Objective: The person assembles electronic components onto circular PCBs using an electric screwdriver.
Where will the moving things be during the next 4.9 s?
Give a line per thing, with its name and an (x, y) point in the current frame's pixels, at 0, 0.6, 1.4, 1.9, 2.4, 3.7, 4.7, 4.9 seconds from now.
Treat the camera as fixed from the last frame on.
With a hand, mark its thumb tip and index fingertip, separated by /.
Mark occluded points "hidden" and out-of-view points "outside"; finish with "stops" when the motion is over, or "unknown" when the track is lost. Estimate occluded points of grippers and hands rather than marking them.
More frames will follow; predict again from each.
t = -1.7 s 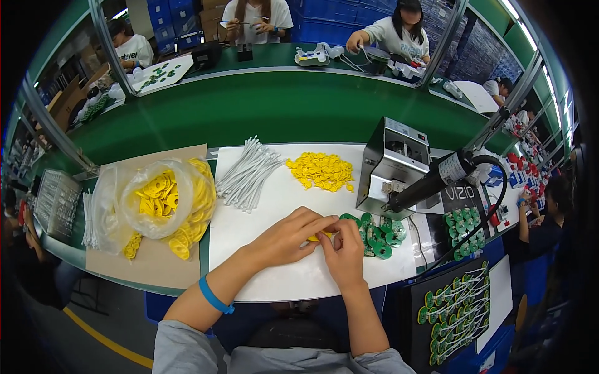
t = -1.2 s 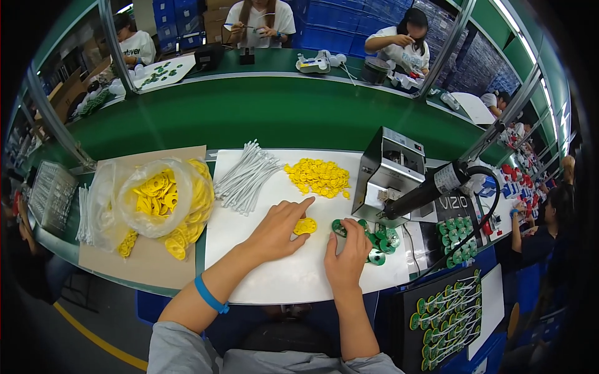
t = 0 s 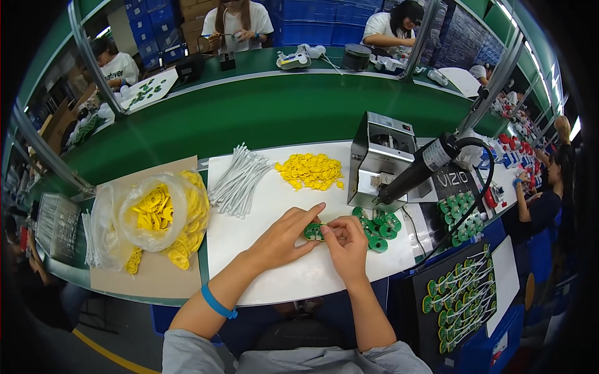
yellow oval plastic housing: (313, 234) (330, 225) (330, 225) (327, 225) (327, 223) (327, 217) (319, 217) (312, 218)
round green circuit board: (314, 231) (331, 227) (330, 227) (327, 228) (326, 228) (328, 215) (320, 215) (312, 216)
black electric screwdriver: (418, 170) (418, 170) (418, 170) (418, 170) (418, 170) (428, 168) (377, 184) (366, 182)
left hand: (315, 244)/(324, 204) (320, 225)/(326, 225) (319, 226)/(326, 224) (318, 227)/(322, 226) (317, 228)/(320, 224) (330, 224)/(329, 213) (321, 223)/(320, 213) (314, 225)/(313, 216)
right hand: (326, 226)/(329, 222) (340, 225)/(338, 219) (341, 225)/(338, 222) (337, 225)/(336, 220) (334, 227)/(332, 225) (433, 154)/(426, 154) (360, 171)/(366, 155) (337, 175)/(347, 159)

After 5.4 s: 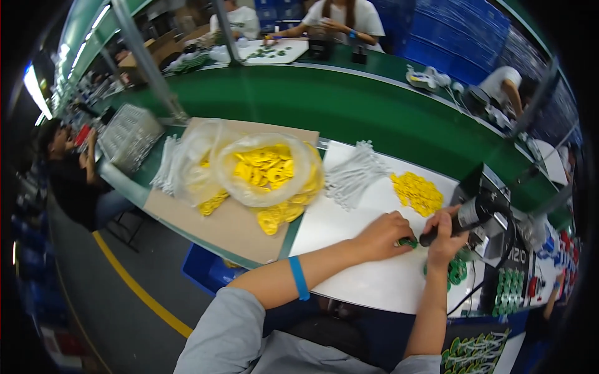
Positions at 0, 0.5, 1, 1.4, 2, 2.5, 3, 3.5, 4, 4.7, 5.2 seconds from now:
yellow oval plastic housing: (406, 244) (424, 248) (440, 252) (440, 251) hidden hidden hidden hidden hidden hidden hidden
round green circuit board: (406, 242) (400, 251) (441, 251) (441, 249) (420, 243) (412, 242) (412, 242) (411, 242) (407, 243) (394, 246) (395, 248)
black electric screwdriver: (459, 220) (472, 236) (521, 245) (518, 232) (453, 227) (455, 226) (457, 227) (456, 227) (442, 220) (444, 216) (461, 219)
left hand: (409, 251)/(411, 243) (400, 258)/(401, 251) (441, 258)/(446, 243) (440, 256)/(445, 239) (420, 252)/(429, 212) (412, 251)/(422, 206) (411, 251)/(422, 206) (413, 250)/(422, 207) (410, 251)/(416, 223) (392, 256)/(393, 231) (395, 257)/(406, 217)
right hand: (445, 213)/(445, 215) (465, 226)/(474, 211) (533, 226)/(532, 230) (526, 218)/(532, 211) (452, 213)/(461, 201) (446, 212)/(456, 199) (445, 213)/(454, 201) (445, 213)/(454, 203) (427, 212)/(437, 205) (408, 210)/(410, 214) (428, 219)/(439, 213)

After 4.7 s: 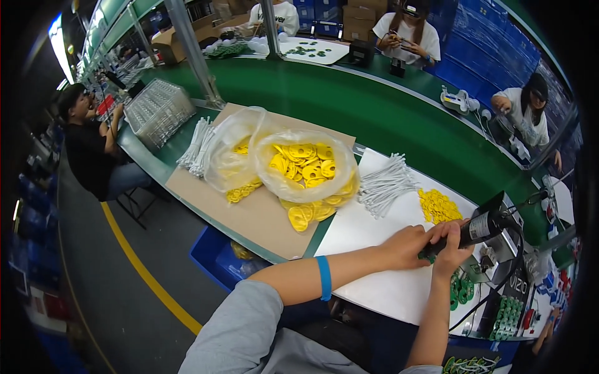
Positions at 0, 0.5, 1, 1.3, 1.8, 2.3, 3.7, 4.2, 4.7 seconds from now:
yellow oval plastic housing: hidden hidden (426, 252) (430, 254) (416, 228) (402, 203) (435, 218) (437, 216) (460, 236)
round green circuit board: (428, 255) (428, 257) (426, 251) (429, 253) (416, 227) (403, 203) (438, 220) (439, 218) (461, 239)
black electric screwdriver: (465, 235) (478, 240) (517, 271) stops
short white cable: hidden hidden hidden hidden (397, 185) (423, 199) (437, 223) (437, 218) (449, 235)
left hand: (425, 264)/(428, 241) (428, 266)/(443, 230) (433, 263)/(437, 254) (423, 265)/(434, 250) (385, 261)/(389, 250) (401, 211)/(399, 192) (447, 228)/(454, 207) (453, 231)/(459, 210) (480, 258)/(488, 237)
right hand: (454, 223)/(453, 227) (465, 233)/(473, 229) (437, 252)/(441, 254) (374, 216)/(376, 213) (369, 190)/(374, 185) (427, 207)/(427, 201) (454, 231)/(456, 229) (461, 230)/(464, 225) (483, 258)/(483, 257)

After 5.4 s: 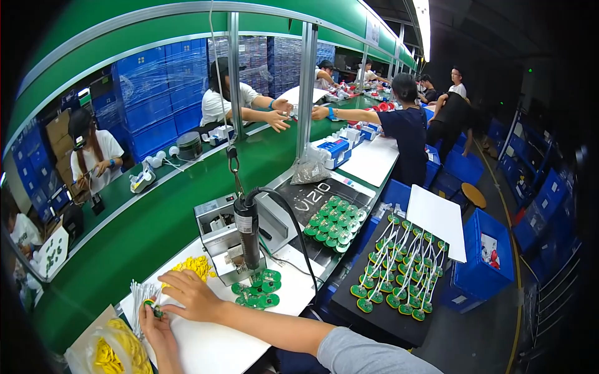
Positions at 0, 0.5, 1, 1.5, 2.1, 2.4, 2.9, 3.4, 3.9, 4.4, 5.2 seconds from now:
yellow oval plastic housing: (152, 307) (215, 327) (387, 314) (370, 311) (370, 311) (370, 311) (370, 311) hidden hidden hidden hidden
round green circuit board: (153, 309) (215, 331) (387, 312) (370, 310) (370, 310) (370, 310) (370, 310) hidden hidden hidden hidden
short white cable: (158, 296) (191, 322) (391, 296) (383, 292) (383, 292) (383, 292) (383, 292) hidden hidden hidden hidden
clear bag of small yellow parts: outside outside outside outside outside outside outside outside outside (76, 361) (97, 368)
left hand: (146, 306)/(147, 299) (192, 324)/(199, 306) (224, 327)/(230, 317) (209, 338)/(211, 337) (112, 351)/(105, 345) (111, 349)/(103, 339) (113, 345)/(104, 333) (92, 367)/(88, 363) unknown
right hand: (167, 308)/(168, 292) (238, 334)/(234, 324) (393, 312)/(395, 312) (321, 334)/(328, 335) (199, 321)/(194, 303) (207, 315)/(198, 308) (198, 310)/(196, 304) (173, 307)/(171, 305) (153, 330)/(151, 326) (156, 339)/(154, 337) (157, 334)/(155, 331)

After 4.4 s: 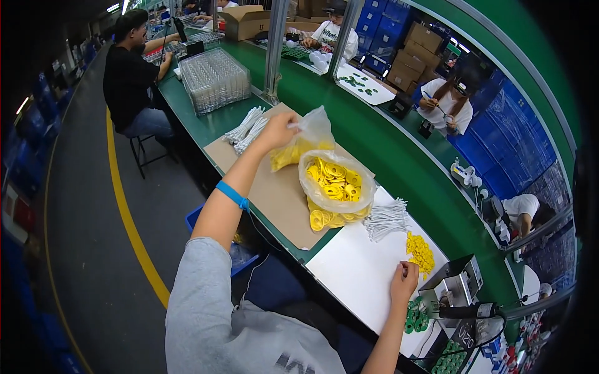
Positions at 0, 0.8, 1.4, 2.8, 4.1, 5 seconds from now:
clear bag of small yellow parts: (301, 140) (302, 160) (307, 129) (301, 153) (302, 170) (315, 163)
left hand: (298, 132)/(293, 126) (310, 154)/(298, 124) (299, 86)/(308, 76) (306, 134)/(306, 125) (318, 158)/(320, 147) (321, 148)/(318, 142)
right hand: (401, 266)/(401, 264) (404, 267)/(405, 265) (428, 280)/(430, 278) (413, 267)/(414, 265) (411, 264)/(411, 263) (416, 266)/(417, 264)

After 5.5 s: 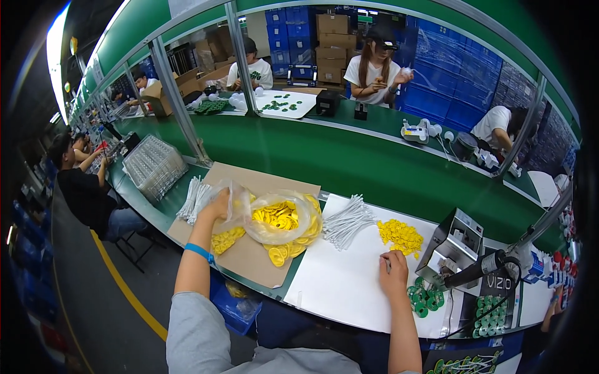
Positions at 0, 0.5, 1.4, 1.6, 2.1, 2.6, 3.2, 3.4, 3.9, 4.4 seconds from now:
clear bag of small yellow parts: (227, 218) (228, 213) (222, 217) (225, 213) (223, 214) (218, 215) (210, 210) (226, 212) (269, 227) (273, 231)
left hand: (236, 217)/(235, 191) (225, 218)/(222, 221) (247, 202)/(249, 198) (229, 192)/(230, 188) (236, 212)/(233, 187) (230, 192)/(230, 180) (235, 199)/(233, 191) (251, 207)/(249, 202) (262, 218)/(263, 215) (265, 216)/(267, 203)

